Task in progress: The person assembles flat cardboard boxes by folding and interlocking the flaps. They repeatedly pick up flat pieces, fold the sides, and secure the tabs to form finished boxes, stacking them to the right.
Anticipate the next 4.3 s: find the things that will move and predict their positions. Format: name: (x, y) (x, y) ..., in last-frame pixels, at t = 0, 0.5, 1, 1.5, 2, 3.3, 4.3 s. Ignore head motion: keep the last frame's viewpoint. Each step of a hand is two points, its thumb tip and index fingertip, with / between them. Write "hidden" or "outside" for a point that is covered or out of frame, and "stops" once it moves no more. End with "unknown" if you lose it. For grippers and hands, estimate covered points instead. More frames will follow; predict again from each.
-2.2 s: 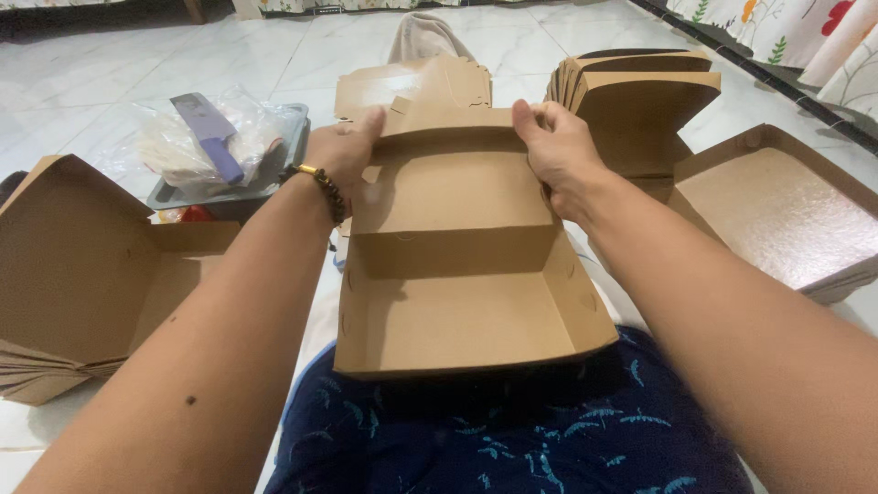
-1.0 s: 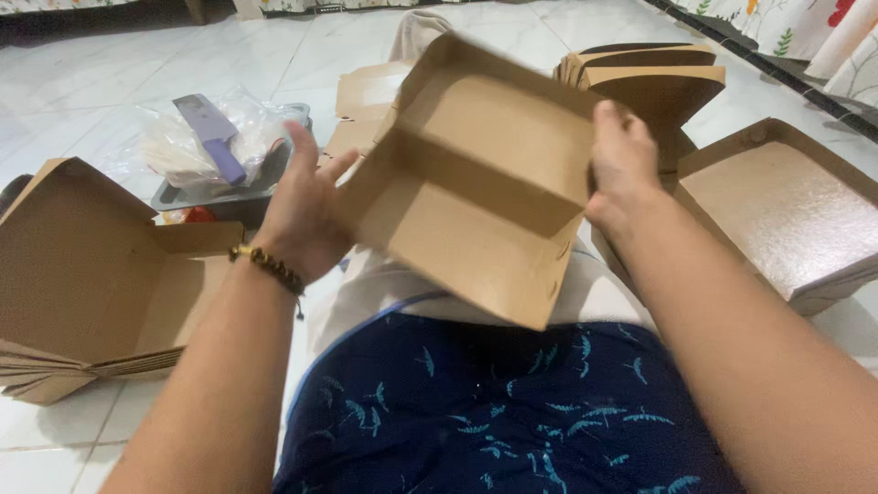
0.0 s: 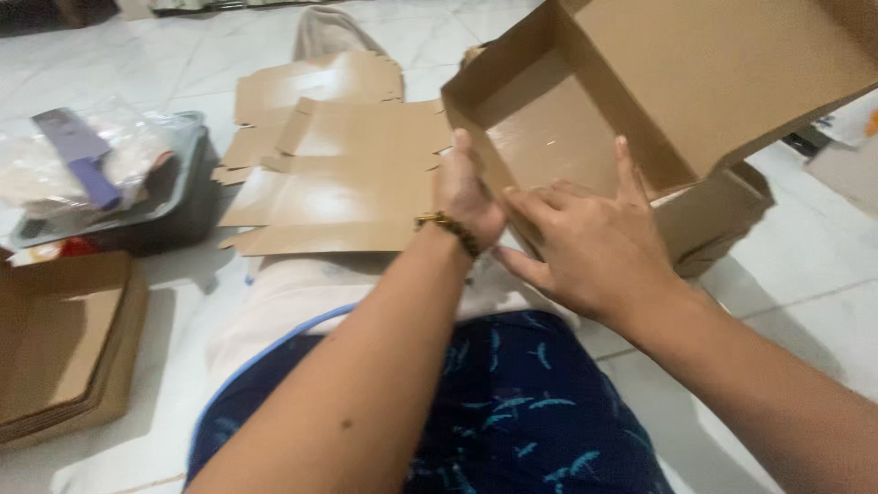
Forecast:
assembled brown cardboard clamshell box: (638, 96) (664, 173) (645, 184) (621, 179) (611, 199) stops
die-cut brown cardboard box blank: (350, 176) (350, 176) (350, 176) (350, 176) (364, 161) (354, 166) (357, 138)
left hand: (461, 133)/(513, 125) (548, 213)/(550, 213) (543, 200)/(544, 217) (563, 186)/(558, 169) (464, 230)/(458, 214) (383, 198)/(390, 201) (354, 165)/(367, 174)
right hand: (509, 257)/(514, 196) (563, 271)/(569, 260) (558, 274)/(562, 269) (531, 242)/(540, 227) (478, 171)/(468, 189) (451, 230)/(436, 202) (386, 243)/(388, 237)

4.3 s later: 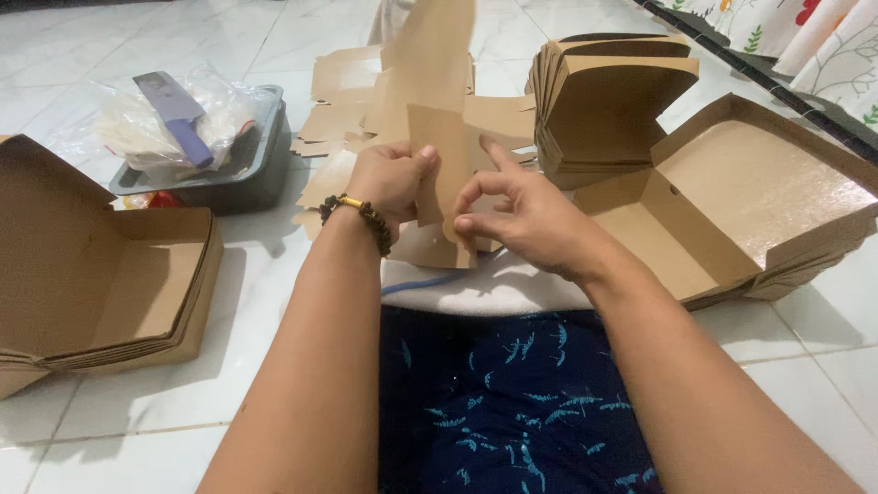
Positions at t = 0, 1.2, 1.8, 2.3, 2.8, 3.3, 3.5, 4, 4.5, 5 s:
die-cut brown cardboard box blank: (436, 123) (421, 106) (429, 92) (427, 85) (441, 90) (421, 81) (468, 99) (488, 134) (465, 117) (460, 118)
left hand: (432, 149)/(441, 159) (452, 155)/(443, 152) (451, 123)/(443, 136) (489, 119)/(476, 129) (492, 127)/(484, 141) (482, 105)/(472, 86) (437, 126)/(447, 98) (468, 166)/(463, 157) (467, 159)/(465, 153) (476, 171)/(463, 162)
right hand: (460, 227)/(461, 221) (470, 164)/(487, 172) (479, 157)/(489, 169) (498, 153)/(458, 175) (517, 148)/(494, 172) (491, 153)/(473, 185) (524, 160)/(494, 178) (523, 161)/(519, 154) (495, 165)/(517, 150) (497, 169)/(523, 164)

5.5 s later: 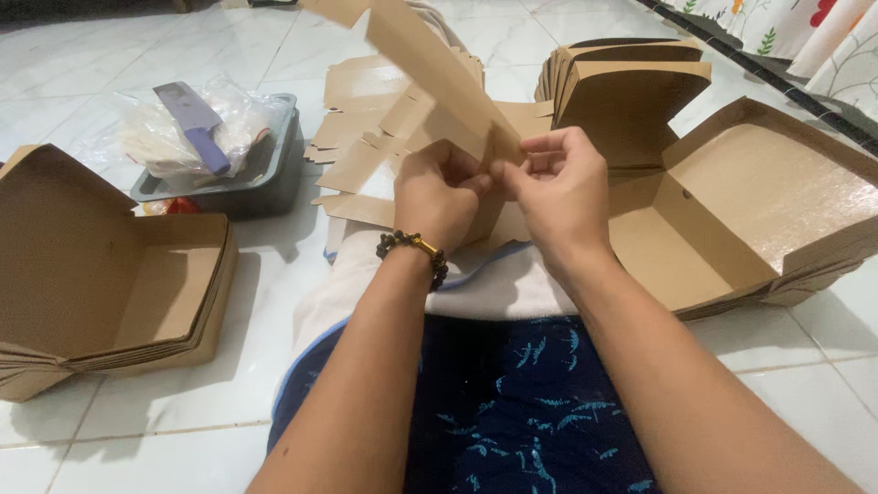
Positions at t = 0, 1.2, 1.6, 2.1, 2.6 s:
die-cut brown cardboard box blank: (473, 130) (478, 139) (460, 144) (470, 125) (450, 130)
left hand: (490, 180)/(473, 176) (459, 173)/(453, 166) (462, 172)/(458, 168) (497, 170)/(487, 145) (494, 164)/(487, 130)
right hand: (495, 165)/(527, 148) (506, 171)/(518, 163) (503, 174)/(495, 168) (511, 154)/(488, 149) (496, 130)/(485, 131)

